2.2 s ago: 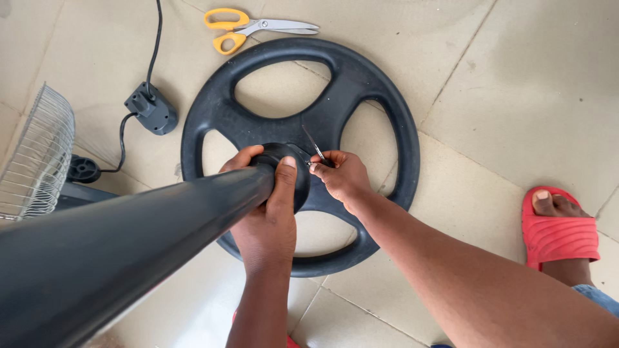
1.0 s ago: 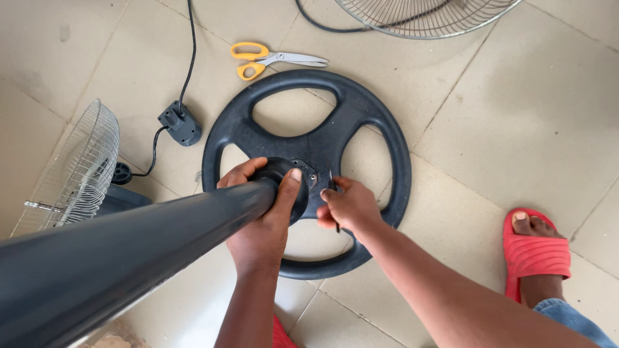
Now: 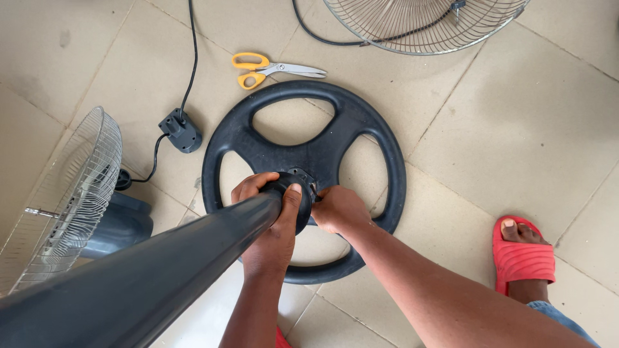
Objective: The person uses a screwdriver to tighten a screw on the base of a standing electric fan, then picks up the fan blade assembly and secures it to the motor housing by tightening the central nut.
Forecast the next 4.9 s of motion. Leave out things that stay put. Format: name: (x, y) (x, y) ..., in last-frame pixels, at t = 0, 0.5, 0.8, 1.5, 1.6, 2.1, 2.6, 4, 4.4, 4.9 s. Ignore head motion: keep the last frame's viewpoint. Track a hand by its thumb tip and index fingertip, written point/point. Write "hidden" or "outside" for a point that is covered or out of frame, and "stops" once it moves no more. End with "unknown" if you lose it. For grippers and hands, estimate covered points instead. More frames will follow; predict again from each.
right hand: (313, 208)/(321, 222) (318, 206)/(321, 219) (321, 200)/(320, 219) (320, 196)/(316, 213) (316, 197)/(310, 206) (317, 197)/(315, 208) (315, 200)/(320, 208) (325, 193)/(319, 197) (323, 197)/(325, 211) (315, 198)/(320, 207)

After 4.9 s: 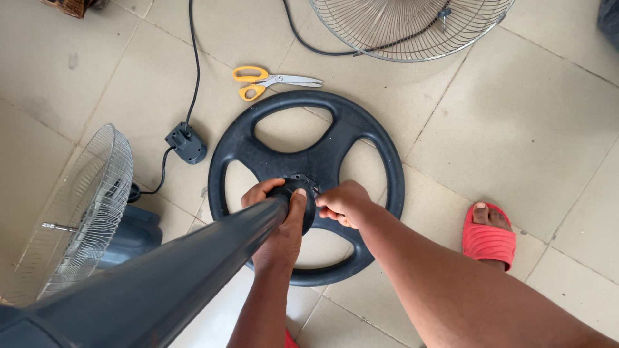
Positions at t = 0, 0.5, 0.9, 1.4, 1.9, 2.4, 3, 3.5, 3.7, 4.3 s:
right hand: (319, 202)/(323, 211) (314, 200)/(321, 209) (326, 194)/(324, 209) (331, 206)/(332, 214) (336, 196)/(333, 199) (317, 201)/(318, 207) (327, 199)/(322, 216) (326, 198)/(319, 211) (319, 208)/(323, 214) (319, 199)/(322, 209)

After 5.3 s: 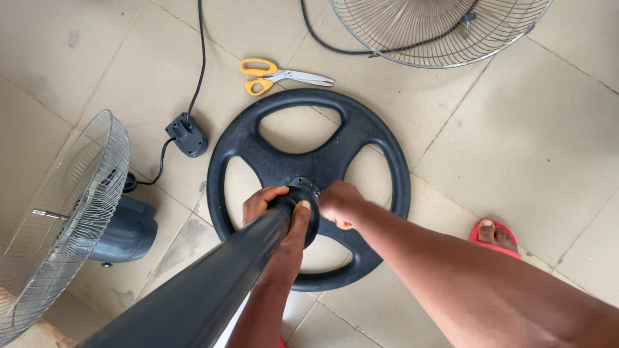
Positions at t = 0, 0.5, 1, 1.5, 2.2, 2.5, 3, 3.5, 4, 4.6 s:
small black-handled screwdriver: (320, 196) (340, 229) (332, 214) (325, 199) (328, 203) (338, 210) (329, 206) (324, 203) (330, 216) (338, 232)
dark fan pole with collar: (203, 285) (207, 285) (204, 289) (206, 290) (207, 292) (207, 292) (207, 293) (191, 296) (196, 300) (189, 299)
right hand: (329, 206)/(328, 216) (305, 213)/(316, 217) (311, 217)/(323, 225) (317, 200)/(321, 203) (326, 200)/(330, 199) (321, 200)/(327, 203) (329, 204)/(327, 210) (322, 213)/(322, 219) (316, 214)/(318, 224) (316, 203)/(326, 202)

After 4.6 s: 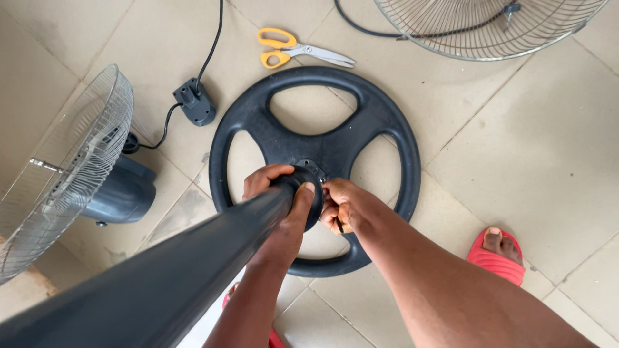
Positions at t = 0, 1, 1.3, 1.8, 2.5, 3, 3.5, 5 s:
small black-handled screwdriver: (338, 221) (364, 173) (364, 168) (361, 162) (350, 163) (329, 166) (322, 167) (320, 196)
dark fan pole with collar: (179, 271) (169, 223) (161, 218) (140, 190) (155, 189) (143, 216) (140, 238) (157, 275)
round black fan base: (315, 155) (315, 155) (315, 155) (307, 170) (316, 179) (313, 177) (307, 170) (307, 170)
small silver screw: (323, 180) (307, 189) (307, 189) (307, 189) (307, 189) hidden hidden hidden
small silver screw: hidden hidden hidden hidden (336, 175) (317, 176) hidden (314, 184)
left hand: (308, 188)/(290, 168) (302, 168)/(283, 156) (301, 164)/(278, 157) (275, 161)/(257, 157) (288, 197)/(277, 169) (301, 197)/(287, 171) (305, 198)/(291, 174) (309, 209)/(293, 185)
right hand: (318, 189)/(329, 190) (360, 189)/(354, 182) (355, 177)/(360, 177) (345, 167)/(347, 174) (336, 178)/(339, 178) (318, 178)/(322, 176) (315, 177)/(317, 177) (312, 201)/(318, 195)

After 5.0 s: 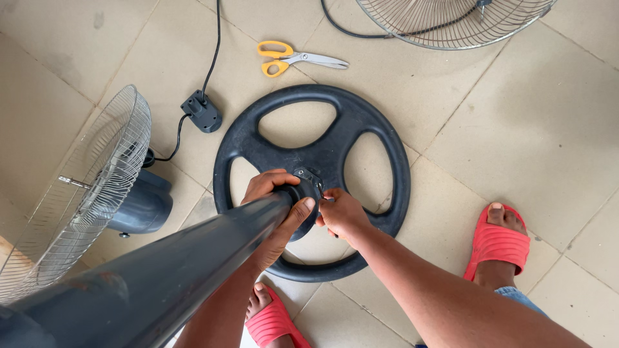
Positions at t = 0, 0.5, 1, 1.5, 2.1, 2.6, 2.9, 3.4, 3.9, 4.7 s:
dark fan pole with collar: (179, 271) (182, 270) (185, 266) stops
right hand: (319, 201)/(324, 196) (324, 200)/(333, 201) (327, 190)/(320, 194) (329, 204)/(330, 210) (329, 198)/(333, 208) (330, 197)/(332, 206) (335, 192)/(333, 192) (332, 207)/(335, 210) (319, 200)/(326, 211) (336, 204)/(339, 214)

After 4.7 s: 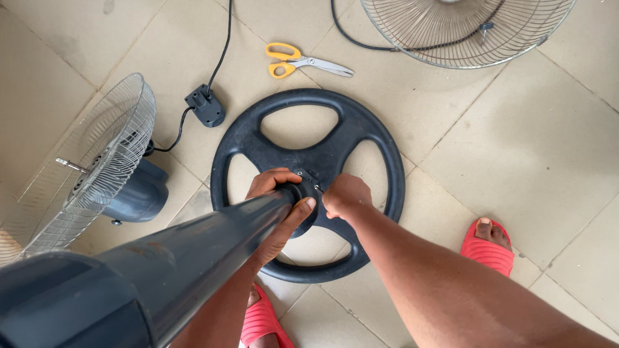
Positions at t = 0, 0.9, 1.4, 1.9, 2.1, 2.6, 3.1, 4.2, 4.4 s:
dark fan pole with collar: (189, 256) (190, 258) (191, 255) (192, 258) (193, 256) (196, 257) (191, 263) (204, 268) (204, 269)
right hand: (332, 199)/(334, 209) (330, 192)/(328, 190) (325, 201)/(334, 209) (323, 199)/(333, 206) (326, 195)/(334, 205) (325, 194)/(326, 203) (318, 185)/(324, 183) (328, 186)/(320, 192) (325, 179)/(320, 190)

